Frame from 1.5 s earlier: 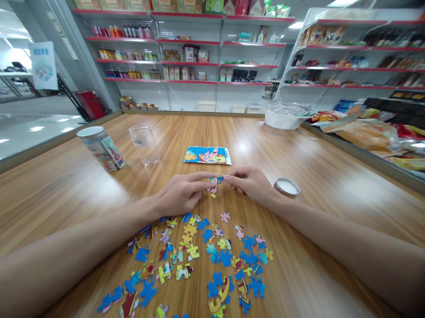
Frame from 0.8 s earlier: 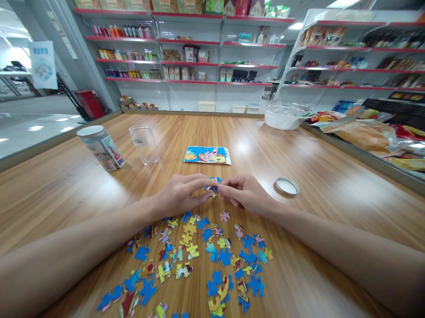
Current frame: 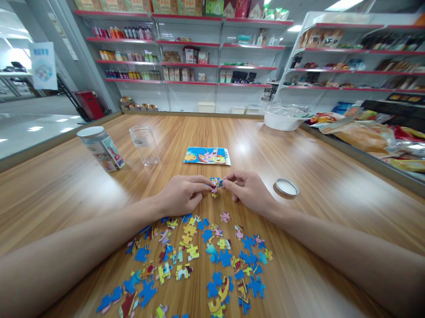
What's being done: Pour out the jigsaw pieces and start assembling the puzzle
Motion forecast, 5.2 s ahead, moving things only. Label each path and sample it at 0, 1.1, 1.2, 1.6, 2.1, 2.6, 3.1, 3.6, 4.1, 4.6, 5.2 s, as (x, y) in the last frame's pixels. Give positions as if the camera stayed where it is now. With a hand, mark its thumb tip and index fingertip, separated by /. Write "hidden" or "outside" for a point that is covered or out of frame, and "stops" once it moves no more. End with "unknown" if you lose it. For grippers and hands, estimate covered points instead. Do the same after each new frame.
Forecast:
blue and white puzzle piece: (220, 184) (216, 195) (216, 199) (213, 202) (218, 204) (220, 206) (224, 208) (232, 198) hidden hidden hidden
pink puzzle piece: (225, 217) (225, 217) (225, 217) (225, 217) (225, 217) (232, 217) (235, 218) stops
right hand: (222, 182)/(222, 186) (218, 191)/(212, 186) (219, 191)/(212, 187) (217, 202)/(214, 199) (220, 197)/(217, 198) (224, 209)/(221, 205) (225, 210)/(225, 205) (230, 197)/(233, 197) (228, 190)/(226, 189) (229, 185)/(221, 183) (227, 182)/(224, 183)

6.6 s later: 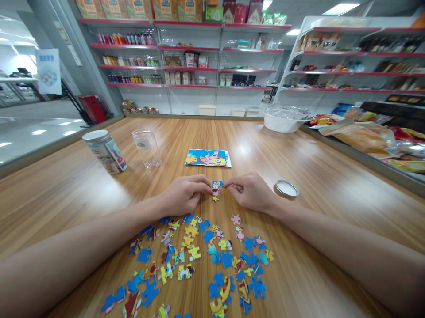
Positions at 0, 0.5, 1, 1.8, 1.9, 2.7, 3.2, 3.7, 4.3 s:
right hand: (232, 189)/(224, 189) (232, 187)/(223, 186) (231, 187)/(223, 187) (230, 187)/(221, 185) (230, 187)/(220, 185) (229, 186)/(221, 185) (230, 219)/(224, 225) (239, 230)/(233, 227) (226, 234)/(221, 234)

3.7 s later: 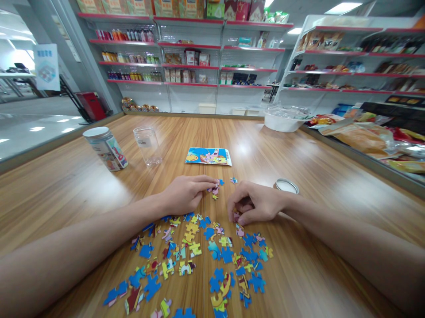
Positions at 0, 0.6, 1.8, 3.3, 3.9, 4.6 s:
pink puzzle piece: hidden hidden hidden hidden (185, 203) (193, 207)
pink and yellow puzzle piece: (218, 229) (221, 228) (220, 206) hidden hidden hidden
left hand: (203, 191)/(219, 188) (203, 191)/(219, 188) (202, 191)/(219, 188) (203, 191)/(219, 188) (198, 179)/(208, 175) (194, 213)/(181, 207)
right hand: (239, 227)/(233, 224) (226, 231)/(222, 231) (223, 213)/(221, 205) (221, 230)/(211, 231) (214, 262)/(193, 239) (211, 228)/(199, 220)

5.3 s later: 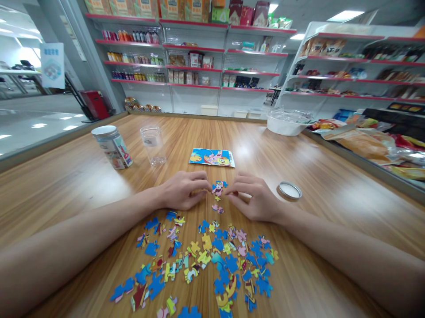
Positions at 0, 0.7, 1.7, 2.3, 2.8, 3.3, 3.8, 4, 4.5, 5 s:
pink puzzle piece: (241, 236) (241, 236) (241, 236) (241, 236) (241, 236) (241, 236) (240, 231) (230, 213) (230, 203) (228, 199)
pink puzzle piece: (217, 208) (214, 207) (228, 210) (227, 211) (229, 195) (235, 193) hidden hidden hidden hidden
right hand: (229, 195)/(223, 195) (225, 213)/(216, 212) (230, 211)/(226, 202) (232, 208)/(228, 207) (230, 199)/(230, 194) (238, 196)/(233, 194) (232, 229)/(239, 222) (229, 211)/(234, 211) (231, 202)/(227, 204) (231, 198)/(230, 199)

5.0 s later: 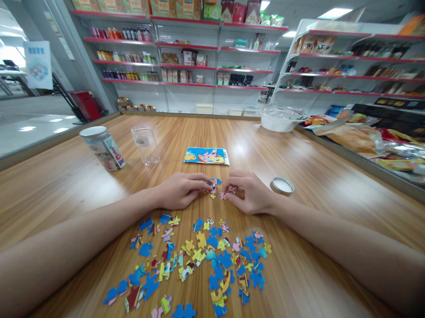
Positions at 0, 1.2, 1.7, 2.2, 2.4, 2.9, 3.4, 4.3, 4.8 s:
pink puzzle piece: (223, 196) (222, 190) (222, 189) (225, 196) (233, 203) (237, 208) (237, 208) hidden hidden
pink and yellow puzzle piece: (224, 225) (224, 225) (224, 225) (224, 225) (224, 225) (224, 225) (224, 225) (216, 217) (225, 221)
right hand: (226, 195)/(225, 196) (223, 189)/(224, 189) (223, 190)/(223, 189) (229, 197)/(227, 196) (234, 205)/(232, 203) (232, 227)/(238, 207) (232, 231)/(236, 207) (233, 212)/(220, 217) (226, 222)/(225, 222)

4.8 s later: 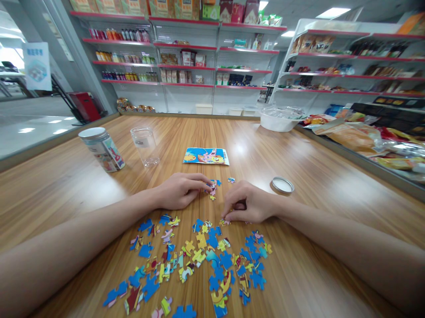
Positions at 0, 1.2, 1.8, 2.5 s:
pink and yellow puzzle piece: (225, 222) (223, 218) (219, 214) (219, 209)
right hand: (226, 223)/(225, 222) (227, 218)/(216, 219) (223, 222)/(218, 213) (222, 217)/(222, 211)

